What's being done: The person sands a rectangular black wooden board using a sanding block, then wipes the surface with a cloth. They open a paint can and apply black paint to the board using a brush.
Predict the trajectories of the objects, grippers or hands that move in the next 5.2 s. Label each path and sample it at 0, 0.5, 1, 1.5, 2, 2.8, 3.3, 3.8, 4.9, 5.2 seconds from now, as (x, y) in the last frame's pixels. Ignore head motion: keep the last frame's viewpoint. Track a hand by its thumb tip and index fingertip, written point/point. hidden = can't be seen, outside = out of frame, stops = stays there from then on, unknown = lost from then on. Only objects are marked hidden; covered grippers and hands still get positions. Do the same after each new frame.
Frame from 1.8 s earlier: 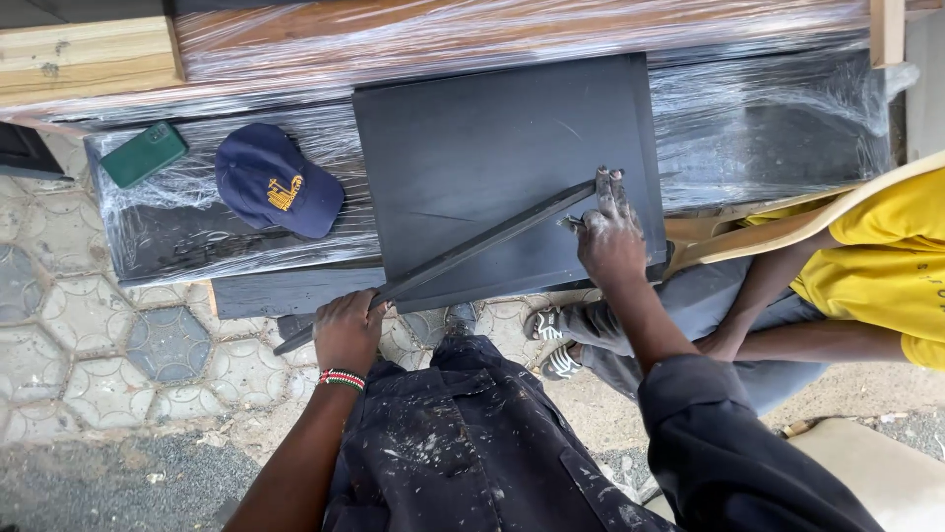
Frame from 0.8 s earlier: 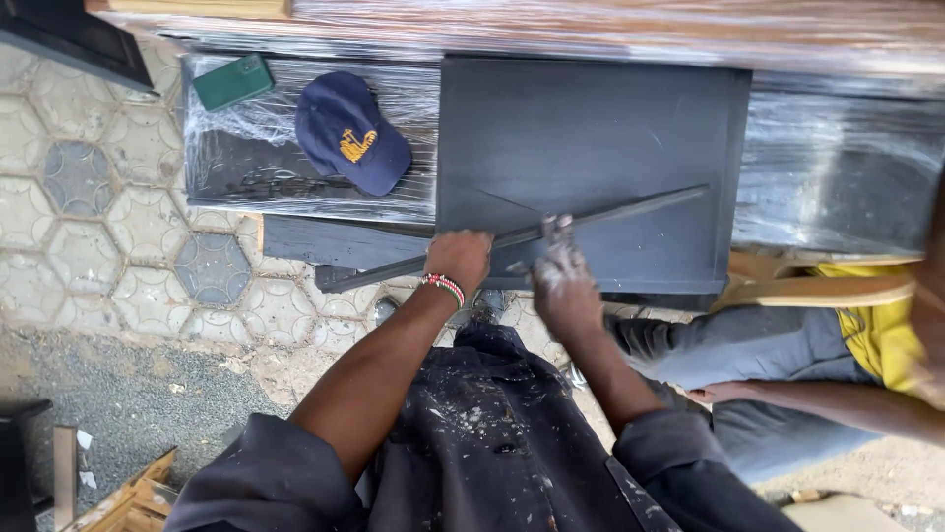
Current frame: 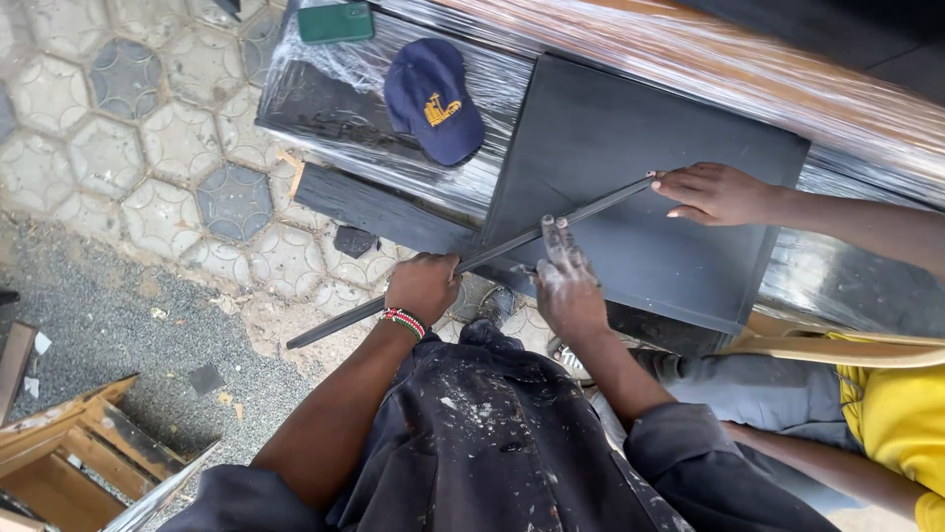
long black wooden board: (475, 260) (471, 268) (435, 277) (246, 357) (68, 445) outside outside outside outside outside
dark sandpaper sanding pad: (526, 273) (530, 273) (507, 318) (393, 312) (137, 379) outside outside outside outside outside
left hand: (453, 280)/(455, 266) (457, 290)/(454, 279) (418, 303)/(412, 288) (239, 390)/(238, 374) (75, 471)/(85, 476) outside outside outside outside outside
right hand: (540, 281)/(544, 273) (548, 278)/(553, 276) (511, 298)/(516, 304) (380, 286)/(392, 283) (80, 362)/(99, 370) outside outside outside outside outside

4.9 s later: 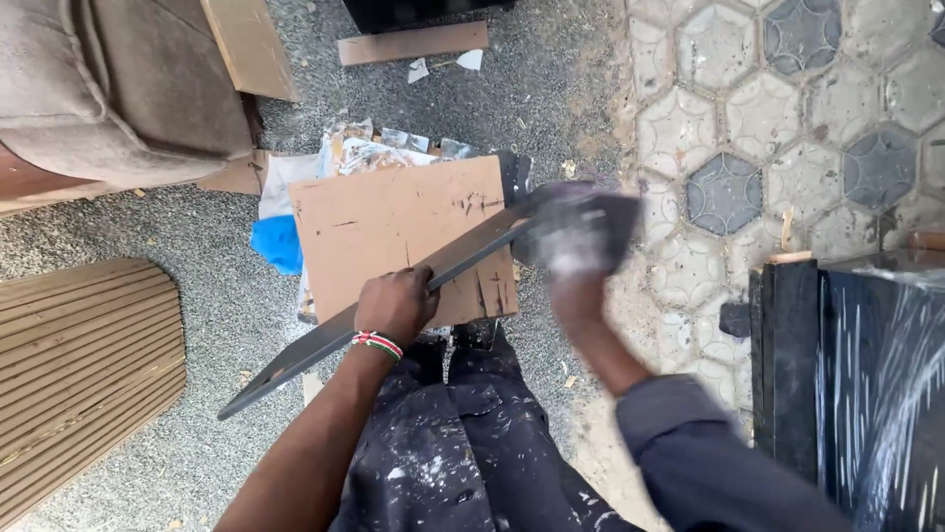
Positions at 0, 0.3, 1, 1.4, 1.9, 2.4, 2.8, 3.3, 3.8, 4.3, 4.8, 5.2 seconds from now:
long black wooden board: (406, 296) (416, 289) (415, 296) (419, 290) (419, 299) (426, 309) (444, 316) (446, 315) (432, 310) (427, 293) (413, 282) (396, 292)
dark sandpaper sanding pad: (588, 226) (602, 232) (475, 312) (509, 278) (595, 246) (563, 300) (584, 338) (577, 331) (568, 300) (593, 247) (665, 176) (587, 216)
left hand: (433, 301)/(425, 288) (433, 299)/(425, 284) (434, 301)/(431, 285) (438, 307)/(430, 291) (441, 311)/(433, 291) (466, 328)/(462, 280) (477, 361)/(464, 313) (497, 325)/(464, 283) (502, 316)/(504, 265) (486, 292)/(492, 254) (481, 270)/(478, 259) (469, 262)/(469, 258)
right hand: (558, 262)/(550, 220) (558, 268)/(557, 241) (489, 243)/(519, 262) (483, 277)/(508, 279) (580, 207)/(591, 239) (554, 259)/(565, 266) (580, 299)/(590, 306) (572, 289)/(580, 293) (563, 276)/(576, 275) (566, 234)/(607, 246) (646, 197)/(663, 191) (556, 251)/(550, 213)

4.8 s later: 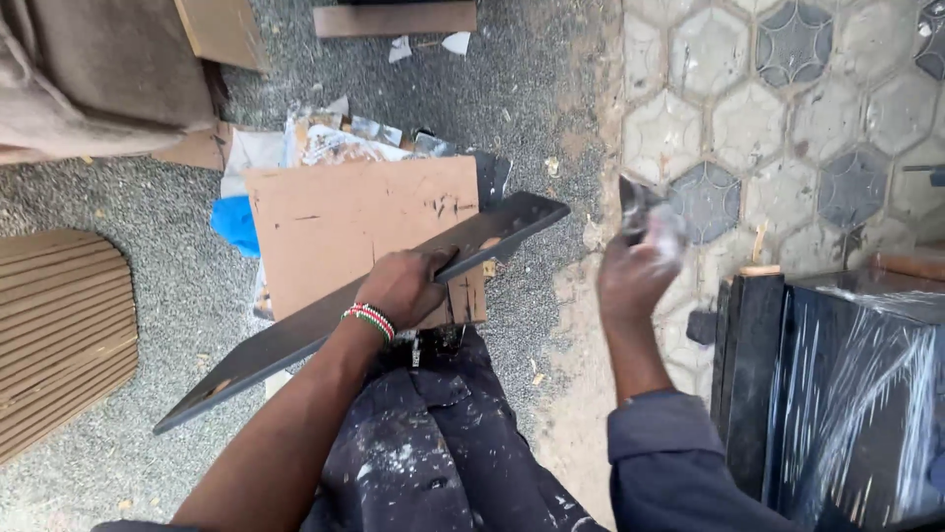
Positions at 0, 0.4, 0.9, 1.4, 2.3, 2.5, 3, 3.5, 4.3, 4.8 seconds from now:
long black wooden board: (369, 304) (350, 314) (351, 302) (349, 310) (373, 316) (371, 320) (377, 318) (386, 314) (366, 320) (367, 308)
dark sandpaper sanding pad: (638, 211) (556, 247) (570, 232) (663, 212) (649, 245) (563, 268) (513, 301) (470, 312) (551, 253) (611, 234)
left hand: (442, 296)/(441, 282) (430, 286)/(432, 280) (428, 277)/(441, 257) (430, 282)/(431, 273) (462, 295)/(456, 265) (466, 282)/(459, 270) (457, 268)/(432, 295) (454, 266)/(428, 297) (455, 257)/(433, 293) (447, 258)/(431, 281)
right hand: (617, 232)/(635, 226) (522, 279)/(518, 241) (528, 268)/(524, 249) (557, 275)/(553, 259) (652, 223)/(654, 228) (551, 238)/(563, 242) (504, 267)/(512, 283) (474, 279)/(483, 288) (537, 260)/(551, 248) (596, 261)/(589, 235)

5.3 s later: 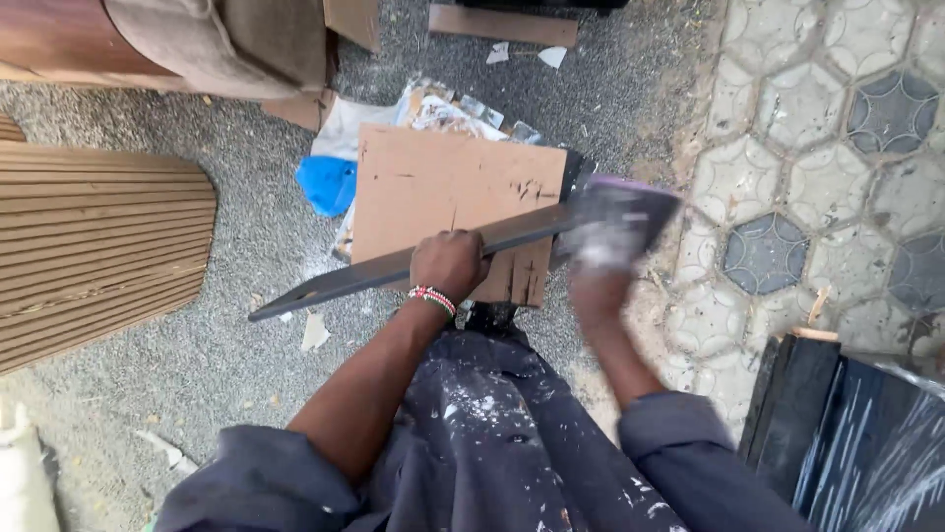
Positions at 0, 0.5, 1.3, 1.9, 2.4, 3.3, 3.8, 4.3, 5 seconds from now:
long black wooden board: (436, 259) (448, 253) (443, 249) (443, 251) (433, 257) (441, 262) (444, 260) (445, 256) (454, 250)
dark sandpaper sanding pad: (620, 222) (542, 246) (661, 216) (658, 223) (742, 226) (568, 294) (563, 297) (585, 221) (557, 225)
left hand: (480, 271)/(470, 262) (471, 260)/(464, 255) (478, 256)/(472, 250) (476, 261)/(466, 256) (470, 264)/(455, 259) (495, 287)/(516, 240) (398, 292)/(376, 264) (392, 291)/(374, 288) (384, 282)/(378, 272)
right hand: (587, 251)/(583, 216) (528, 286)/(526, 266) (596, 250)/(608, 246) (631, 261)/(644, 254) (771, 200)/(772, 212) (567, 261)/(587, 256) (564, 271)/(594, 218) (545, 252)/(552, 247) (512, 275)/(518, 249)

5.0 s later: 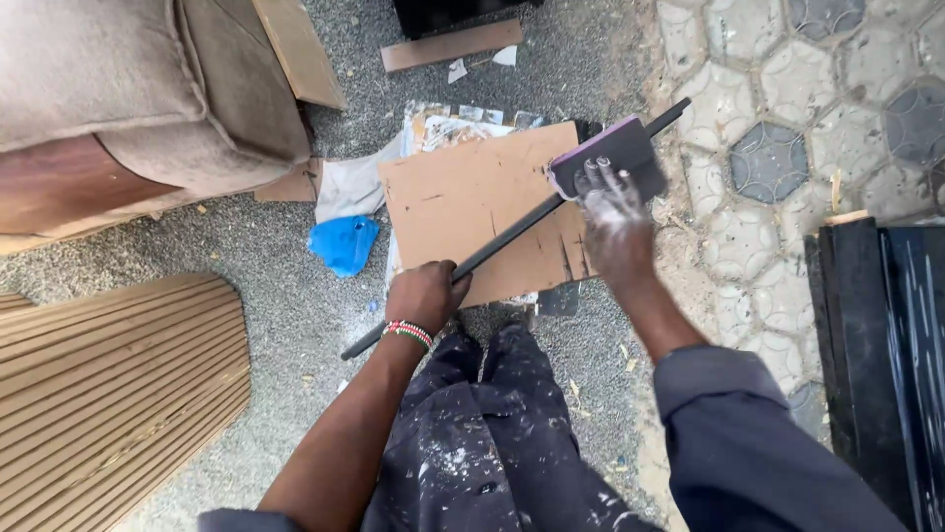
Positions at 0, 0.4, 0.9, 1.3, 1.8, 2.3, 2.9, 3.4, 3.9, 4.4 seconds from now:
long black wooden board: (517, 229) (519, 226) (516, 236) (517, 236) (522, 237) (531, 259) (537, 249) (535, 238) (527, 240) (528, 243)
dark sandpaper sanding pad: (608, 167) (541, 214) (606, 175) (545, 233) (553, 257) (578, 295) (520, 320) (580, 258) (498, 303) (591, 236)
left hand: (464, 283)/(450, 279) (468, 286)/(453, 281) (467, 289)/(451, 284) (464, 291)/(449, 284) (469, 295)/(452, 288) (483, 324)/(471, 308) (475, 324)/(469, 303) (465, 313)/(459, 301) stops
right hand: (581, 232)/(577, 205) (550, 267)/(545, 250) (582, 238)/(583, 221) (567, 216)/(575, 225) (546, 228)/(577, 224) (593, 277)/(604, 264) (515, 285)/(526, 293) (548, 241)/(569, 254) (538, 237)/(559, 248) (584, 243)/(601, 238)

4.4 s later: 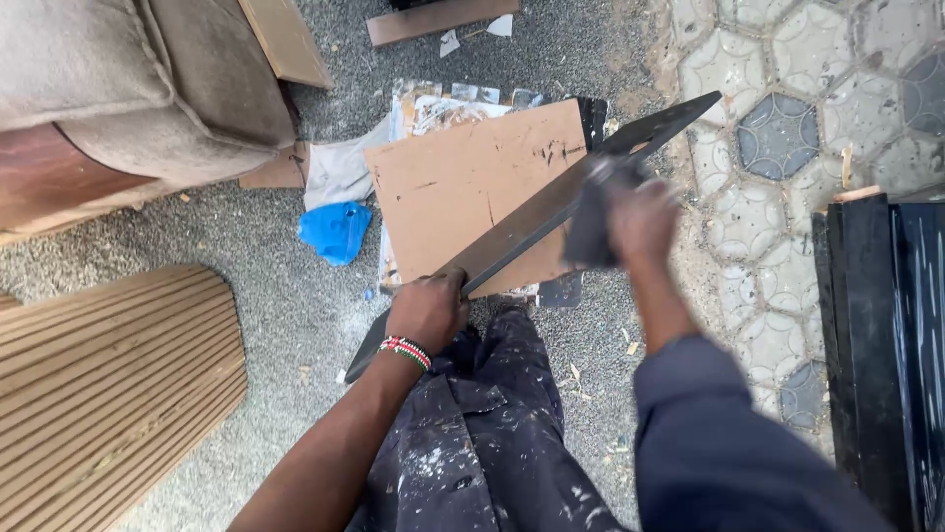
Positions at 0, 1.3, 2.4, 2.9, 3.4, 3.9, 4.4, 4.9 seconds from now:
long black wooden board: (532, 223) (528, 225) (531, 219) (518, 220) (490, 212) (488, 212) (509, 214) (493, 228)
dark sandpaper sanding pad: (600, 213) (490, 325) (440, 362) (469, 297) (494, 229) (443, 281) (441, 285) (368, 268)
left hand: (465, 302)/(457, 286) (463, 300)/(457, 279) (409, 340)/(404, 314) (406, 314)/(380, 298) (402, 307)/(387, 297) (390, 298)/(383, 287) (410, 302)/(399, 295) (415, 296)/(399, 285)
right hand: (592, 221)/(610, 215) (528, 249)/(554, 255) (430, 324)/(467, 324) (449, 307)/(451, 290) (480, 287)/(475, 267) (450, 320)/(427, 301) (442, 326)/(422, 304) (359, 275)/(355, 241)

